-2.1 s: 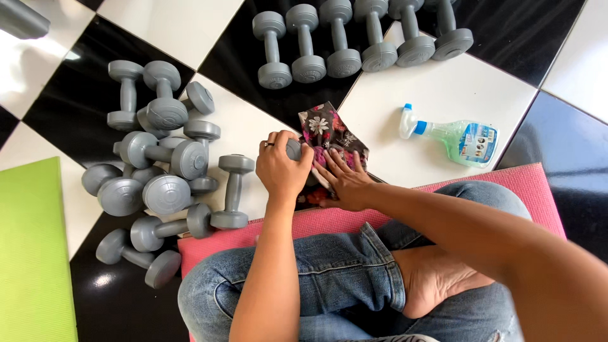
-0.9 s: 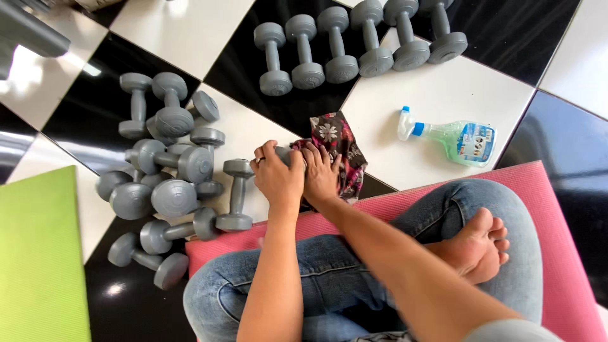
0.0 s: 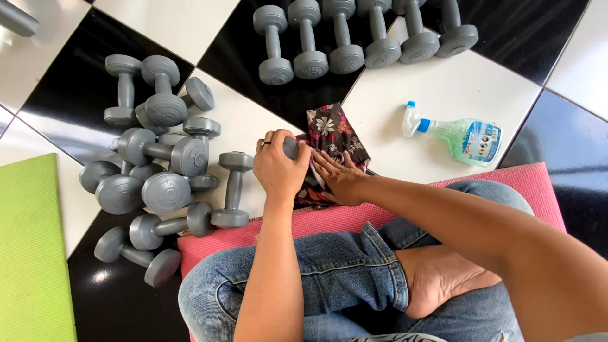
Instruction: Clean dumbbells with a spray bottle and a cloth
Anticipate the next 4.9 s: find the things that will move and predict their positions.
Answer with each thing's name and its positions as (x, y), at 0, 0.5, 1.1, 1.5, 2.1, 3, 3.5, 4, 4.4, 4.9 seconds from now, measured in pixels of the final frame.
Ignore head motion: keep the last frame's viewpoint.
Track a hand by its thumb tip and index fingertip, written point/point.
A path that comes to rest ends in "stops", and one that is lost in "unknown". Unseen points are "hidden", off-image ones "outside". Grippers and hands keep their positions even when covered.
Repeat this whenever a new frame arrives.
left hand: (301, 142)/(293, 142) (302, 145)/(286, 140) (297, 150)/(289, 153) (300, 150)/(291, 151) (288, 141)/(282, 148) (291, 131)/(279, 143) (277, 130)/(269, 143) (273, 134)/(278, 135) (299, 136)/(282, 132) (279, 131)/(271, 153)
right hand: (321, 194)/(310, 157) (294, 166)/(297, 146) (296, 197)/(288, 151) (324, 194)/(308, 160) (291, 190)/(299, 155) (292, 176)/(298, 138) (290, 181)/(286, 138) (302, 181)/(303, 138) (294, 178)/(304, 137) (297, 185)/(293, 139)

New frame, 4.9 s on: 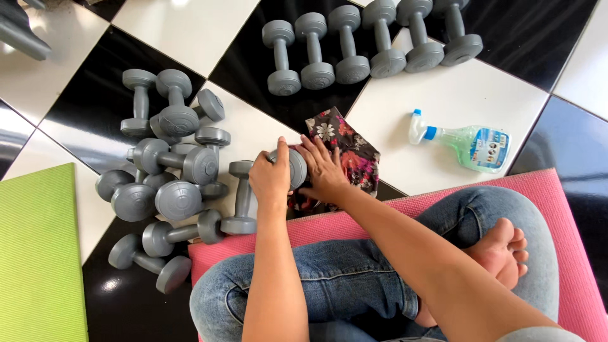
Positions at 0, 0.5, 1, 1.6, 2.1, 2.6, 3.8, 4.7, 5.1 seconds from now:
gray dumbbell: (294, 169) (289, 160) (291, 162) (297, 160) (286, 161) (285, 160) (278, 168) (283, 169) (283, 168)
left hand: (285, 139)/(278, 161) (266, 139)/(272, 141) (264, 138)/(273, 150) (284, 134)/(281, 126) (274, 133)/(272, 142) (271, 133)/(268, 143) (273, 148)/(266, 158) (276, 148)/(270, 157) (276, 147)/(271, 156)
right hand: (303, 193)/(299, 147) (302, 184)/(305, 143) (303, 183)/(303, 143) (296, 182)/(308, 138) (296, 182)/(290, 145) (295, 189)/(287, 147) (284, 184)/(279, 157) (285, 192)/(288, 163) (281, 188)/(287, 164)

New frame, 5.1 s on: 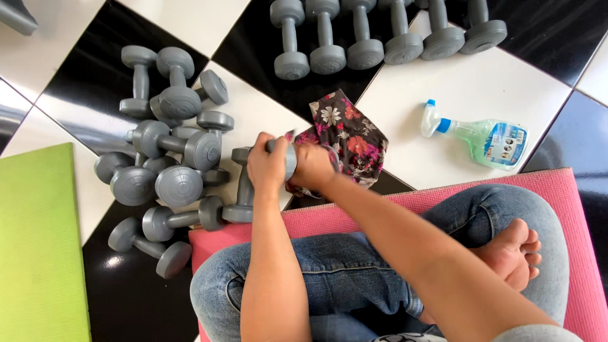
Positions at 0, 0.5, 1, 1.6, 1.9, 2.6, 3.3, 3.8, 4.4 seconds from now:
gray dumbbell: (290, 160) (293, 159) (289, 160) (291, 152) (296, 157) (302, 155) (307, 155) stops
left hand: (284, 138)/(278, 147) (287, 138)/(280, 147) (288, 146)/(277, 144) (292, 137)/(286, 137) (295, 139)/(290, 139) (306, 142)/(300, 138) (293, 132)/(284, 138) (297, 135)/(292, 136) (295, 137)/(293, 137)
right hand: (286, 179)/(294, 154) (294, 192)/(298, 160) (292, 182)/(295, 158) (302, 155)/(299, 146) (293, 194)/(300, 157) (296, 179)/(303, 157) (303, 153)/(302, 142) (302, 180)/(303, 163) (310, 180)/(311, 158)

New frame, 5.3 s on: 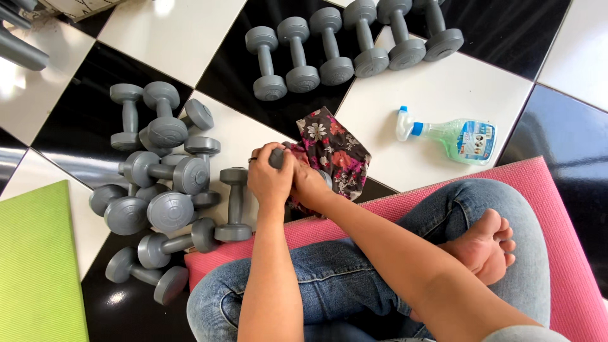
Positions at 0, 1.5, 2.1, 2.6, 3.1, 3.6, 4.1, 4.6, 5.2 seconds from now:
gray dumbbell: (296, 171) (315, 162) (309, 164) (291, 162) (289, 164) (294, 163) (288, 166) (290, 171) (295, 174)
dark floral cloth: (331, 157) (338, 173) (338, 173) (338, 173) (330, 174) (337, 160) (285, 182) (303, 175) (322, 173)
spray bottle of green cleaner: (454, 138) (394, 157) (408, 135) (448, 137) (442, 142) stops
left hand: (286, 152)/(282, 150) (284, 141)/(309, 137) (278, 142)/(304, 138) (253, 146)/(276, 139) (250, 148)/(276, 142) (258, 145)/(285, 140) (264, 143)/(292, 140) (263, 165)/(264, 138) (257, 152)/(287, 132)
right hand: (287, 181)/(286, 157) (343, 164)/(341, 157) (370, 142)/(372, 119) (412, 139)/(408, 109) (314, 154)/(327, 124) (371, 104)/(377, 98) (264, 177)/(272, 164) (265, 165)/(257, 148) (276, 146)/(283, 149)

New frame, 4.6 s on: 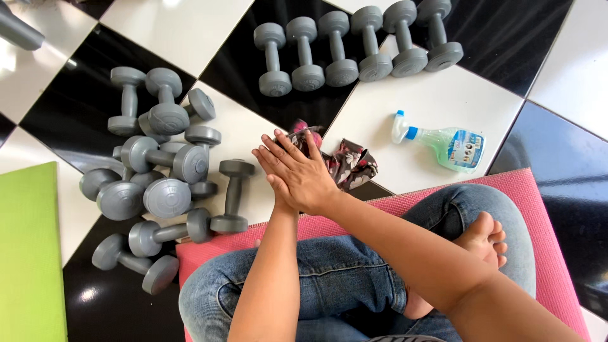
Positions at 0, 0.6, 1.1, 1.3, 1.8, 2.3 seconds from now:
dark floral cloth: (332, 160) (338, 165) (342, 170) (330, 160) (330, 167) (335, 173)
left hand: (269, 159)/(271, 132) (263, 145)/(292, 129) (255, 151)/(289, 146) (256, 153)/(290, 149) (258, 137)/(290, 130) (271, 141)/(293, 150)
right hand: (271, 159)/(263, 142) (279, 142)/(286, 145) (289, 139)/(283, 136) (282, 160)/(272, 135) (274, 161)/(265, 142) (288, 131)/(283, 129)

